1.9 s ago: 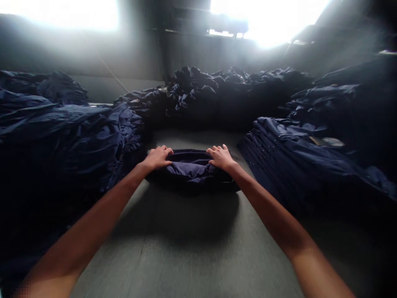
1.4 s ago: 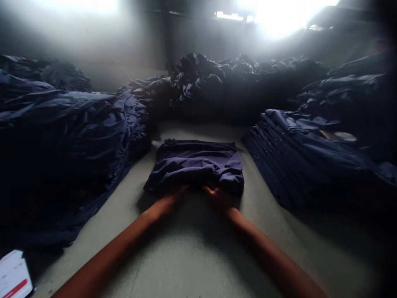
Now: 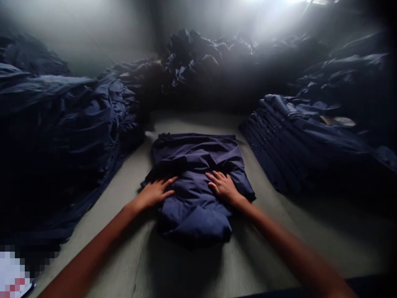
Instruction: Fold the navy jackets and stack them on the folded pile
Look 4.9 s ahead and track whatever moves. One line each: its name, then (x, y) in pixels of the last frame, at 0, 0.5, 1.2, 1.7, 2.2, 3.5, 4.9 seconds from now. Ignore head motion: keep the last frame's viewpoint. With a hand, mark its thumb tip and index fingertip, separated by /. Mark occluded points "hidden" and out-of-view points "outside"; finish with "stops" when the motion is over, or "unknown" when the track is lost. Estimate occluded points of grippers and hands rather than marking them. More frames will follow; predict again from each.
navy hooded jacket: (196, 178) (200, 155) (196, 160) (198, 172) (197, 169) (194, 183) (186, 179)
left hand: (173, 189)/(177, 177) (178, 188)/(177, 180) (175, 145)/(177, 148) (167, 180)/(173, 172) (172, 161)/(175, 155) (176, 164)/(179, 158) (231, 164)/(235, 163)
right hand: (209, 182)/(205, 172) (215, 177)/(216, 171) (236, 140)/(229, 141) (225, 188)/(223, 177) (223, 163)/(221, 155) (240, 156)/(237, 153) (241, 162)/(239, 156)

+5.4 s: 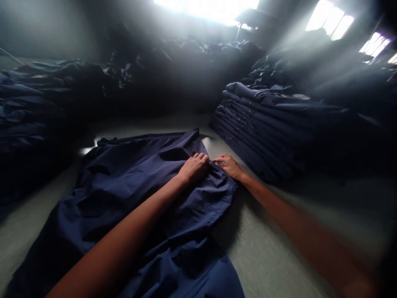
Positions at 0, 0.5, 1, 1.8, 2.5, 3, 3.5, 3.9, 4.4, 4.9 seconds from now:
navy hooded jacket: (146, 203) (147, 199) (149, 202) (150, 204) (151, 202) (148, 204) (146, 206) (147, 207) (155, 205) (156, 207)
left hand: (207, 165)/(208, 164) (208, 166)/(211, 162) (206, 163)/(211, 157) (202, 157)/(203, 148) (198, 157)/(200, 148) (205, 152)/(210, 142) (201, 158)/(202, 154) (204, 159)/(202, 148) stops
right hand: (218, 163)/(212, 162) (213, 166)/(212, 165) (213, 170)/(212, 172) (220, 162)/(222, 165) (224, 155)/(224, 155) (221, 148)/(219, 149) unknown

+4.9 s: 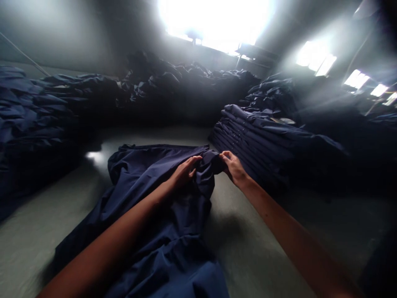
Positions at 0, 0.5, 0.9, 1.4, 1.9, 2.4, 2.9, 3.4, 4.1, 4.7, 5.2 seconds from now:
navy hooded jacket: (154, 211) (150, 207) (157, 200) (146, 209) (121, 220) (132, 206) (133, 204) (132, 208) (133, 208) (149, 219) (146, 229)
left hand: (199, 169)/(202, 158) (194, 165)/(194, 159) (193, 165)/(196, 161) (175, 176)/(176, 172) (195, 171)/(195, 159) (196, 176)/(205, 170) (196, 177)/(207, 164) (196, 176)/(203, 161) (206, 184)/(203, 156) (138, 202)/(144, 186) (91, 209)/(77, 195)
right hand: (220, 154)/(222, 155) (208, 169)/(213, 159) (226, 156)/(223, 154) (213, 177)/(205, 171) (216, 169)/(208, 164) (215, 164)/(210, 161) (209, 176)/(209, 177) unknown

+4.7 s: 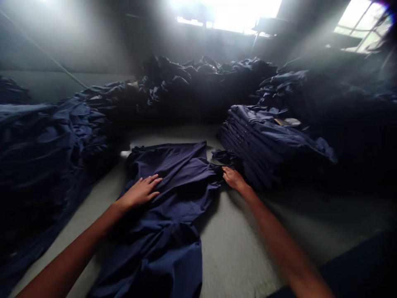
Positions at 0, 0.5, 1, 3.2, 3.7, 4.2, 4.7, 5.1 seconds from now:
navy hooded jacket: (167, 203) (166, 209) (164, 207) (162, 203) (167, 206) (168, 206) (184, 203) (182, 202)
left hand: (159, 191)/(163, 180) (130, 194)/(120, 184) (145, 207)/(152, 189) (98, 174)/(105, 170) (105, 201)/(108, 199) unknown
right hand: (225, 173)/(219, 169) (209, 179)/(206, 173) (144, 180)/(142, 177) (169, 169)/(169, 161) (162, 179)/(162, 170) (163, 182)/(163, 173) (180, 179)/(179, 172) (180, 179)/(178, 173)

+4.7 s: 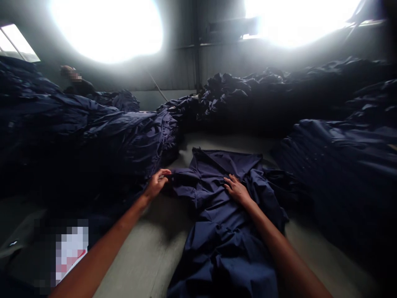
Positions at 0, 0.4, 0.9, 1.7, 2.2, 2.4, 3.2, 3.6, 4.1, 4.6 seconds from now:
navy hooded jacket: (226, 211) (224, 209) (223, 210) (221, 209) (220, 200) (220, 196) (219, 197) (219, 198) (219, 200) (219, 202)
left hand: (166, 178)/(170, 173) (171, 180)/(173, 175) (178, 181)/(180, 172) (186, 200)/(190, 190) (194, 156)/(198, 156) (198, 150)/(200, 145) (191, 145)/(190, 144) (198, 149)/(195, 144) stops
right hand: (226, 185)/(224, 178) (226, 185)/(224, 179) (226, 185)/(224, 178) (246, 186)/(246, 175) (256, 165)/(254, 162) (253, 154)/(248, 151) (251, 144)/(250, 143) (240, 150)/(242, 146) (238, 151)/(241, 149) (239, 151)/(241, 150)

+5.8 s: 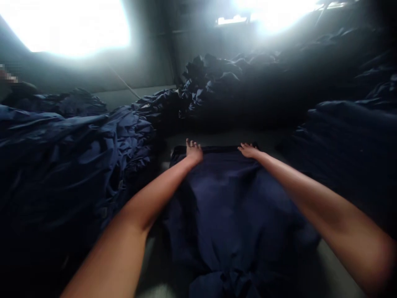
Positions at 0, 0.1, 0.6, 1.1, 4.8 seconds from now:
navy hooded jacket: (226, 215) (228, 212) (230, 224) (234, 239) (217, 222)
left hand: (205, 153)/(201, 145) (214, 167)/(211, 153) (175, 219)/(177, 202) outside/(209, 269) (292, 231)/(292, 215)

